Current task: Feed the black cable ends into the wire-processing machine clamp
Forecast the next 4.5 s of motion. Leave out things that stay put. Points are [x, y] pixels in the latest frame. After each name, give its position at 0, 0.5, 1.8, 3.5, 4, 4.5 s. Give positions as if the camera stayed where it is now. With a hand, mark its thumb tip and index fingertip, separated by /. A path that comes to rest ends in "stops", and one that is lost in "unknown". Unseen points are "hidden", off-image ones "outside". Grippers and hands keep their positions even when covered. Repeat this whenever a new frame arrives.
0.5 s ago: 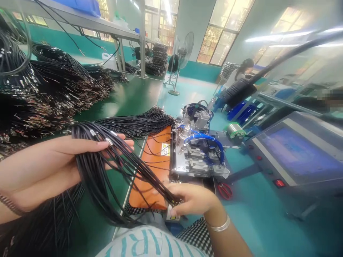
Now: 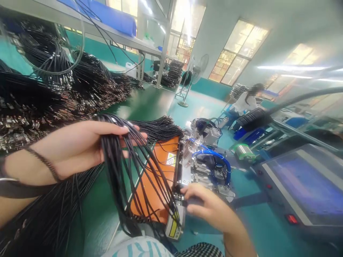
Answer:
bundle of black cables: [111, 125] [127, 130] [109, 116] [150, 144] [152, 149] [149, 154]
left hand: [129, 133]/[138, 130] [147, 146]/[156, 137] [118, 108]/[128, 103] [154, 150]/[161, 147] unknown
right hand: [184, 215]/[180, 200] [155, 177]/[155, 172] [194, 239]/[186, 223] [159, 221]/[152, 214] [170, 187]/[163, 185] [175, 180]/[155, 186]

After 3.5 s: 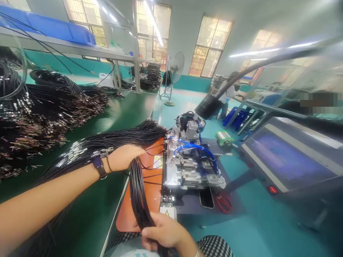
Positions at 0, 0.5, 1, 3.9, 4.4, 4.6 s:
bundle of black cables: [126, 153] [129, 158] [129, 163] [127, 159] [134, 157] [139, 163]
right hand: [143, 233]/[139, 226] [154, 192]/[148, 192] [163, 183]/[142, 194] [160, 206]/[160, 212] [174, 198]/[175, 195] [171, 201]/[170, 197]

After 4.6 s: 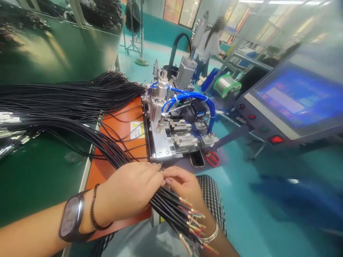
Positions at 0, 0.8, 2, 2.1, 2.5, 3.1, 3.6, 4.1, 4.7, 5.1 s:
bundle of black cables: [91, 136] [101, 138] [107, 139] [107, 139] [108, 139] [109, 141] [111, 142] [110, 143] [102, 143] [99, 136]
left hand: [157, 179]/[161, 176] [152, 177]/[154, 178] [151, 177]/[163, 172] [151, 177]/[163, 172] [150, 177]/[164, 172] [150, 178]/[166, 171] [151, 179]/[168, 171] [146, 181]/[151, 185] [146, 188]/[150, 186] [142, 177]/[150, 175]
right hand: [165, 179]/[162, 176] [164, 181]/[161, 179] [170, 173]/[168, 175] [170, 172]/[169, 175] [170, 170]/[169, 169] [170, 167]/[169, 170] [170, 168]/[169, 172] [169, 167]/[168, 168] [175, 194]/[169, 191] [169, 183]/[164, 181]

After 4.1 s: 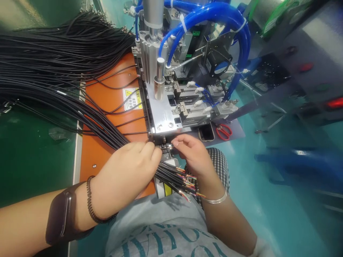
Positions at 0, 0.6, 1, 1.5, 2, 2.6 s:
bundle of black cables: [88, 114] [79, 115] [71, 105] [75, 107] [75, 111] [77, 113]
left hand: [145, 159]/[152, 163] [146, 166]/[151, 163] [141, 155]/[151, 152] [151, 154]/[150, 158] [155, 155]/[162, 147] [150, 157]/[153, 159]
right hand: [173, 142]/[172, 144] [180, 174]/[173, 172] [173, 162]/[167, 160] [169, 159]/[167, 156] [168, 151]/[165, 144] [174, 155]/[172, 152]

